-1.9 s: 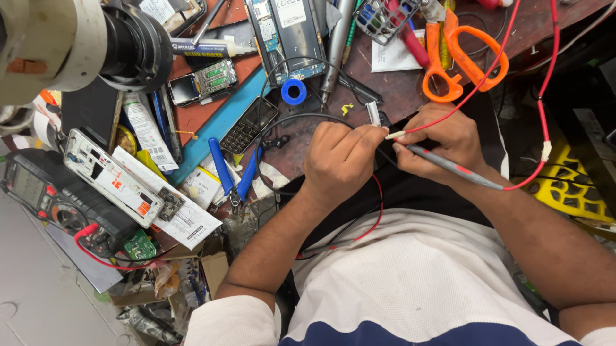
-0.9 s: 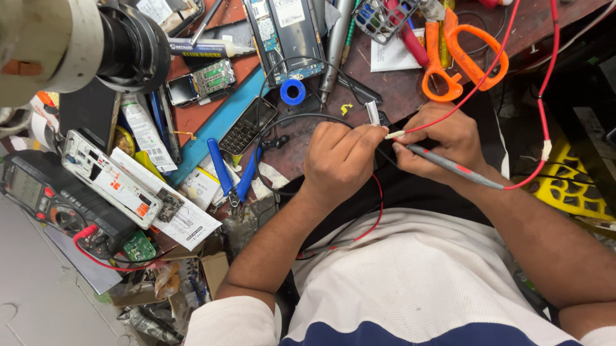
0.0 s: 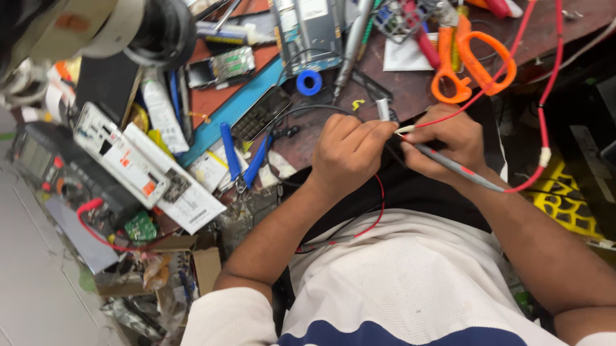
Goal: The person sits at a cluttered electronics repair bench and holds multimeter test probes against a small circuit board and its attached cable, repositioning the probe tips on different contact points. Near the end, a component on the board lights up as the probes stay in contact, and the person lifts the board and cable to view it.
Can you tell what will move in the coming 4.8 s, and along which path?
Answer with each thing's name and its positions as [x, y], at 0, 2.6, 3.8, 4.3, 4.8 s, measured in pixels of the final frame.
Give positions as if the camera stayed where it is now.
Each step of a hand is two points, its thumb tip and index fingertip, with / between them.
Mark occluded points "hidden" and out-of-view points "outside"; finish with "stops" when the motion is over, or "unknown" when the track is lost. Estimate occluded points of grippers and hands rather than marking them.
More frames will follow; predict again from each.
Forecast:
black earphone cable with small circuit board: [317, 107] hidden [327, 96] stops
right hand: [408, 146]/[416, 139] [432, 164]/[434, 162] unknown

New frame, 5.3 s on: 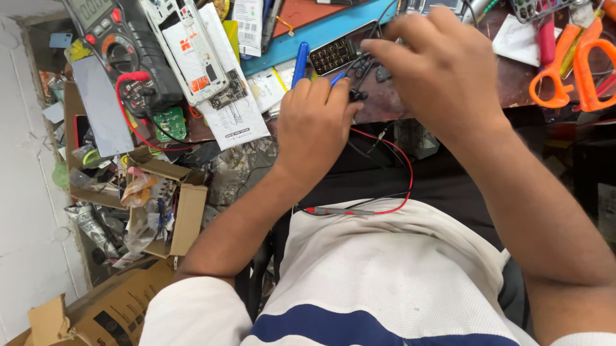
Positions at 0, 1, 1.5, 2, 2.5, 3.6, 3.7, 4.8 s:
black earphone cable with small circuit board: [362, 96] [361, 90] [353, 96] [383, 56] [383, 56] [383, 56] [383, 56] [356, 162]
red charging cable with white plug: hidden hidden hidden hidden hidden [565, 190] [573, 196] [462, 187]
left hand: [358, 109]/[345, 87] [363, 99]/[356, 84] [355, 97]/[346, 85] [366, 194]/[359, 182] [356, 225]/[354, 201] [385, 194]/[371, 190] [387, 186]/[373, 181] [378, 184]/[368, 165]
right hand: [393, 60]/[377, 50] [388, 77]/[385, 74] [435, 101]/[435, 91] [537, 185]/[542, 175] [527, 109]/[529, 106] [506, 168]/[504, 159] [523, 167]/[518, 162] [408, 168]/[397, 164]

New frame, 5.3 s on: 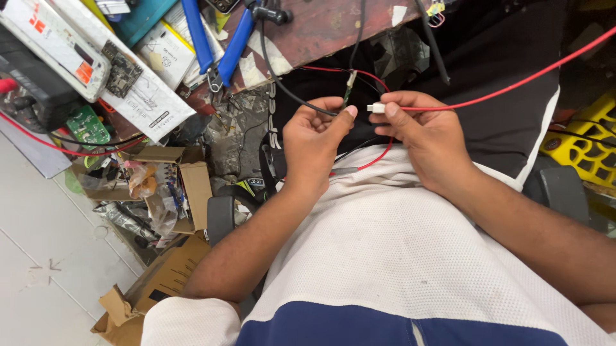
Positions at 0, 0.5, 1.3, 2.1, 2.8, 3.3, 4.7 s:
black earphone cable with small circuit board: [335, 111] [345, 110] [357, 112] [361, 109] [362, 111] [355, 108] [389, 82]
red charging cable with white plug: [462, 104] [461, 108] [456, 123] [460, 126] [467, 114] [462, 109] [466, 108]
left hand: [354, 102]/[344, 95] [349, 110]/[351, 105] [354, 120]/[362, 111] [362, 119]/[368, 110] [362, 123]/[360, 102] [362, 130]/[359, 101] [392, 123]/[385, 109]
right hand: [382, 94]/[373, 86] [385, 100]/[373, 91] [390, 111]/[382, 98] [393, 112]/[388, 97] [391, 101]/[386, 91] [385, 109]/[375, 92] [469, 82]/[465, 69]

